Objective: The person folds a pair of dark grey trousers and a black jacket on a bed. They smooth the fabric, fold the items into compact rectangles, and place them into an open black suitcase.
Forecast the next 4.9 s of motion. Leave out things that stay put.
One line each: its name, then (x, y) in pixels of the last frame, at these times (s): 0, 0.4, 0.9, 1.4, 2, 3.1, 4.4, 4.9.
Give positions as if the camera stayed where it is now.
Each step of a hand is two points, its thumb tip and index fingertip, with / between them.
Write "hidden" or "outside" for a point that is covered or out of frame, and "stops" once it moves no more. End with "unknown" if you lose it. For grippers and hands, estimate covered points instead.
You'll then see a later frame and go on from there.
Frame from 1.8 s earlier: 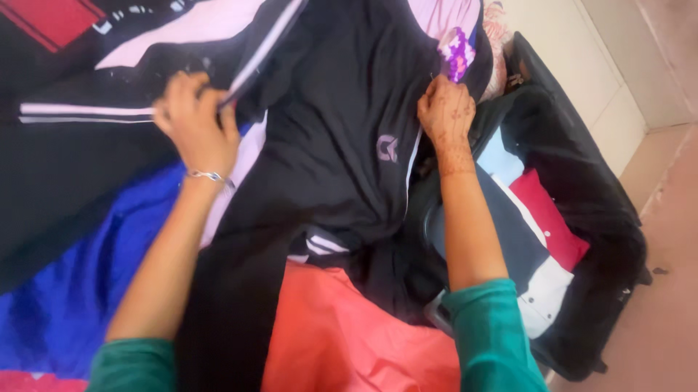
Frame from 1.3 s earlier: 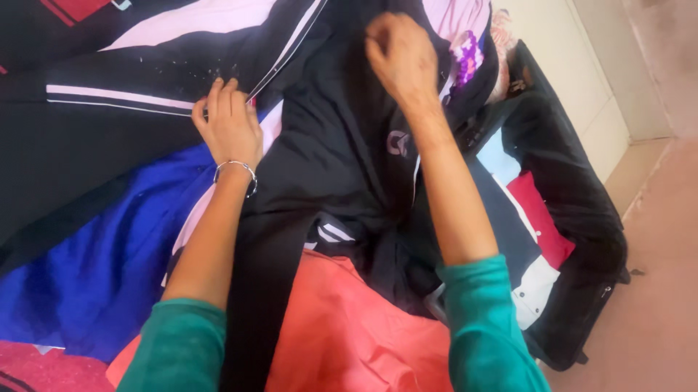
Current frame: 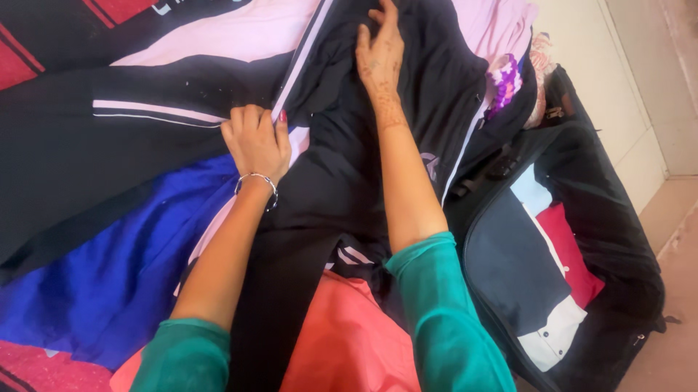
black track trousers with pale pink side stripes: (344, 136) (339, 142) (329, 155) (325, 154) (322, 155) (322, 161) (335, 148) (341, 131)
right hand: (362, 26)/outside (328, 45)/(331, 30) (301, 74)/(308, 49) (306, 68)/(315, 60) (313, 75)/(315, 56) (305, 69)/(311, 54) unknown

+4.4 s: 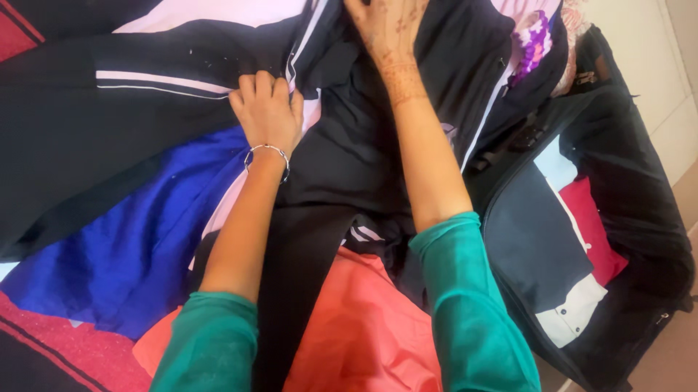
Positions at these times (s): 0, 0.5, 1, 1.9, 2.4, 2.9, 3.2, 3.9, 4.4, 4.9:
black track trousers with pale pink side stripes: (349, 125) (355, 107) (364, 102) (270, 192) (339, 84) (384, 86) (368, 116) (275, 214) (325, 240) (309, 264)
left hand: (298, 92)/(285, 89) (300, 87)/(287, 85) (293, 86)/(282, 73) (128, 169)/(165, 131) unknown

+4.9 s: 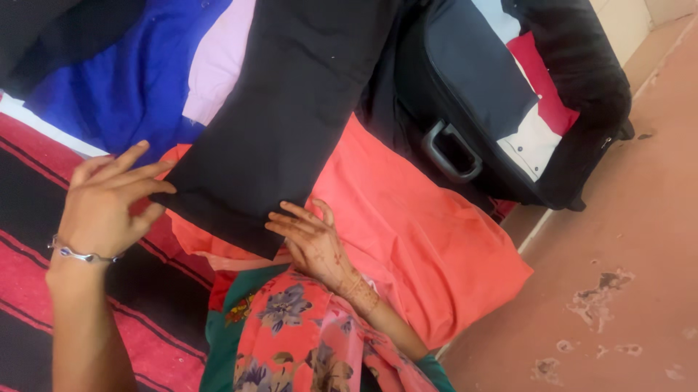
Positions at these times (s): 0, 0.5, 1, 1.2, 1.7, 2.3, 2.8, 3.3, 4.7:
black track trousers with pale pink side stripes: (294, 87) (329, 50) (341, 40) (342, 44) (340, 53) (348, 43) (353, 25) outside outside
left hand: (159, 203)/(163, 189) (206, 89)/(208, 74) (244, 128)/(250, 116) (242, 112)/(240, 101) (257, 129)/(259, 114) (253, 144)/(262, 103) (260, 98)/(270, 85) outside (273, 63)/(289, 35)
right hand: (290, 234)/(271, 224) (342, 178)/(343, 186) (347, 153)/(345, 141) (356, 137)/(349, 129) (355, 138)/(359, 120) (349, 172)/(368, 131) (377, 141)/(372, 122) outside (347, 101)/(337, 72)

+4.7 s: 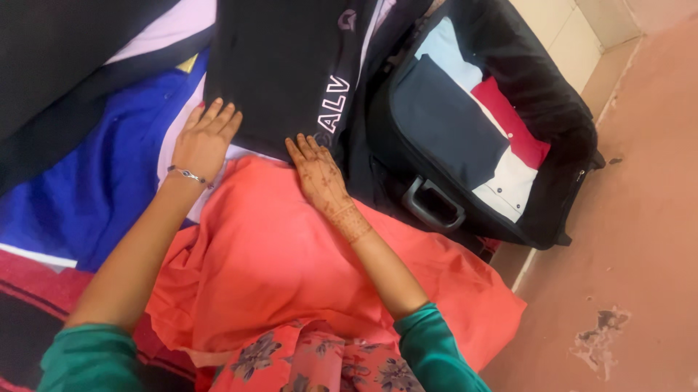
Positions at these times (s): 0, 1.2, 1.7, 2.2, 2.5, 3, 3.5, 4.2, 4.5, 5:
black track trousers with pale pink side stripes: (284, 54) (268, 53) (260, 50) (250, 37) (230, 21) outside outside (202, 56) (191, 67) (186, 73)
left hand: (224, 139)/(237, 111) outside outside (89, 41)/(55, 10) outside outside outside outside outside outside
right hand: (304, 163)/(291, 137) (284, 161)/(272, 130) (216, 189)/(213, 174) (222, 184)/(218, 175) (215, 182)/(212, 172) (49, 123)/(68, 97) (64, 131)/(71, 133) (78, 235)/(88, 231) (86, 247)/(88, 238) (84, 263)/(79, 256)

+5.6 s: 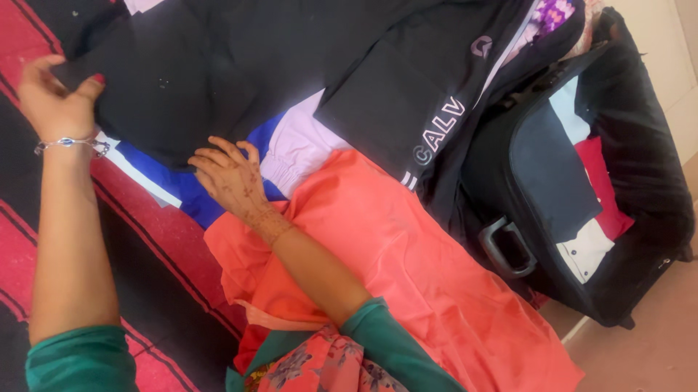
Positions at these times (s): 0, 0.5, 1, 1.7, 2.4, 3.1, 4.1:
black track trousers with pale pink side stripes: (338, 54) (358, 44) (384, 24) (371, 28) (386, 76) (401, 97) (409, 96)
right hand: (196, 171)/(190, 158) (262, 96)/(268, 92) (344, 24)/(349, 20) (339, 107)/(342, 93) (332, 138)/(331, 135) (408, 160)/(403, 163) (410, 163)/(407, 155)

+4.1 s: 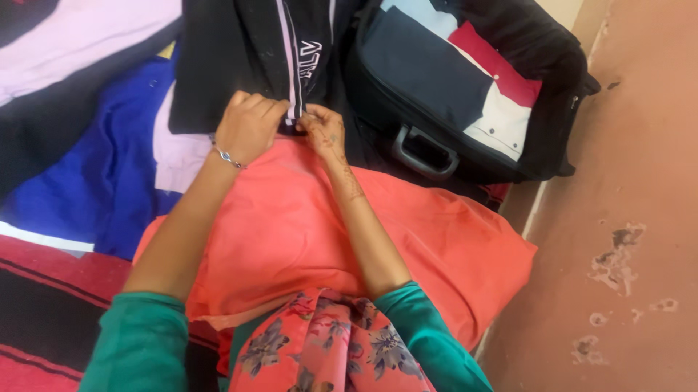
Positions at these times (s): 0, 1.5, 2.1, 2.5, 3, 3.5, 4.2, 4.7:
black track trousers with pale pink side stripes: (251, 54) (193, 49) (154, 74) (166, 66) (156, 60) (170, 74) (43, 135) (30, 16)
left hand: (279, 119)/(286, 104) (119, 144)/(135, 131) (134, 227)/(127, 214) (133, 217)/(131, 205) (130, 214)/(126, 203) (133, 212)/(129, 197) outside outside
right hand: (302, 117)/(297, 111) (282, 123)/(282, 112) (219, 66)/(214, 52) outside/(213, 9) outside (268, 13)/(283, 26) outside outside

